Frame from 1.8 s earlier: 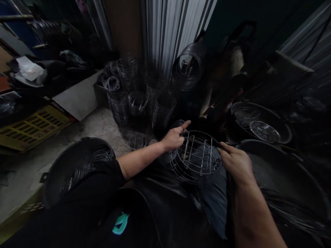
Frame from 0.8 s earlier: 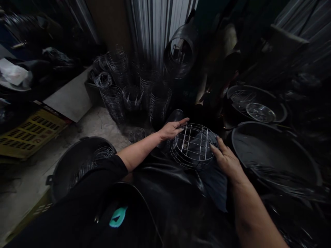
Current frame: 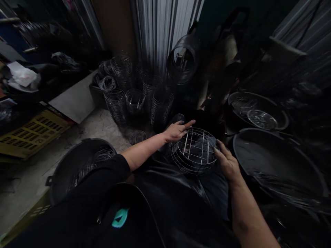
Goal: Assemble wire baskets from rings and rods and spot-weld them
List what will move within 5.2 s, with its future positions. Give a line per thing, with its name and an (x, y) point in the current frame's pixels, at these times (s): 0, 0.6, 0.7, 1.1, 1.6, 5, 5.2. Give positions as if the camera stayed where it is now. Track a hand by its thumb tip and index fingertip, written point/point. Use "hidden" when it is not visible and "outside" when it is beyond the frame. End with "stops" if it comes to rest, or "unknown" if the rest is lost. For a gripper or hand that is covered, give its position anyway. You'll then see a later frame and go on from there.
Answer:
round wire basket: (194, 149) (194, 151) (189, 149) (203, 143) (201, 144) (194, 133) (196, 123)
left hand: (185, 134)/(193, 121) (186, 134)/(184, 122) (186, 136)/(184, 127) (197, 143)/(196, 119) (196, 144)/(192, 124) (190, 134)/(185, 113) (190, 125)/(186, 105)
right hand: (215, 149)/(215, 142) (208, 155)/(214, 147) (206, 156)/(211, 147) (257, 182)/(260, 178) (263, 216)/(270, 219) (239, 154)/(235, 147) (234, 149)/(228, 141)

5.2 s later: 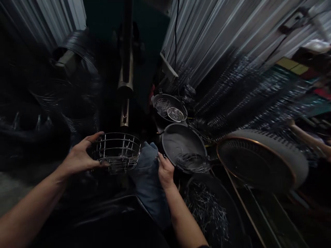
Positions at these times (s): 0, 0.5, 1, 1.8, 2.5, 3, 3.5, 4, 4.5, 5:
round wire basket: (118, 152) (126, 147) (121, 153) (119, 157) (121, 149) (123, 134) (122, 129) (125, 126) (125, 124) (114, 149)
left hand: (109, 160)/(102, 132) (117, 159)/(112, 132) (116, 165)/(112, 136) (115, 168)/(111, 139) (118, 159)/(112, 133) (121, 144)/(114, 119) (120, 137)/(114, 115) (121, 129)/(115, 109) (117, 136)/(105, 116) (112, 160)/(106, 132)
right hand: (159, 160)/(154, 153) (155, 159)/(152, 152) (123, 170)/(121, 165) (123, 173)/(123, 164) (126, 160)/(120, 154) (126, 141)/(123, 140) (124, 134)/(121, 134) unknown

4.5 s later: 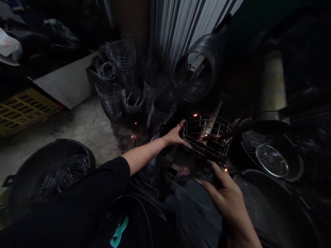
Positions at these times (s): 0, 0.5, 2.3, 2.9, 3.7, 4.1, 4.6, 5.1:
round wire basket: (206, 138) (193, 165) (211, 137) (194, 159) (210, 153) (210, 148) (211, 139) (205, 145)
left hand: (192, 147)/(187, 118) (183, 172)/(189, 139) (205, 143)/(205, 112) (184, 167)/(191, 134) (204, 158)/(206, 128) (203, 152)/(208, 125) (207, 142)/(210, 115) (190, 149)/(187, 126)
right hand: (203, 176)/(205, 162) (191, 172)/(184, 168) (215, 163)/(215, 153) (190, 173)/(184, 169) (212, 160)/(205, 155) (211, 153)/(207, 149) (224, 157)/(226, 148) (202, 175)/(199, 161)

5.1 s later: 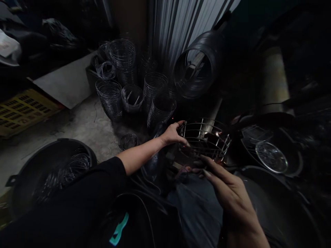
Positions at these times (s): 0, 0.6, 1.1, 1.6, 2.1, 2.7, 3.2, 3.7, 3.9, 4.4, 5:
round wire basket: (205, 141) (191, 159) (191, 161) (193, 167) (204, 158) (212, 144) (211, 140) (212, 134) (207, 136) (197, 157) (211, 146)
left hand: (191, 146)/(187, 123) (182, 167)/(187, 135) (181, 170)/(187, 138) (187, 178)/(192, 143) (196, 168)/(199, 136) (206, 152)/(208, 123) (210, 143)/(209, 119) (203, 142)/(199, 107) (191, 142)/(186, 119) (192, 166)/(195, 135) (202, 151)/(205, 122)
right hand: (203, 171)/(200, 156) (200, 187)/(194, 169) (193, 192)/(192, 171) (191, 174)/(186, 171) (201, 169)/(195, 163) (214, 152)/(208, 148) (215, 142)/(210, 139) unknown

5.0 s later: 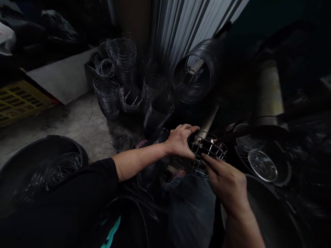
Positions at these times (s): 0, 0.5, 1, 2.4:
round wire basket: (205, 153) (205, 147) (206, 149) (190, 165)
left hand: (196, 158)/(200, 129) (199, 153)/(202, 126) (199, 154)/(202, 127) (178, 173)/(187, 141)
right hand: (207, 161)/(202, 155) (210, 155)/(204, 150) (209, 155)/(203, 150) (183, 176)/(178, 173)

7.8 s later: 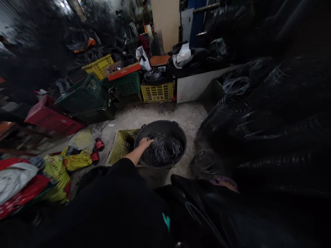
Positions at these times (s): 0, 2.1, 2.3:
left hand: (154, 140)/(151, 138) outside outside

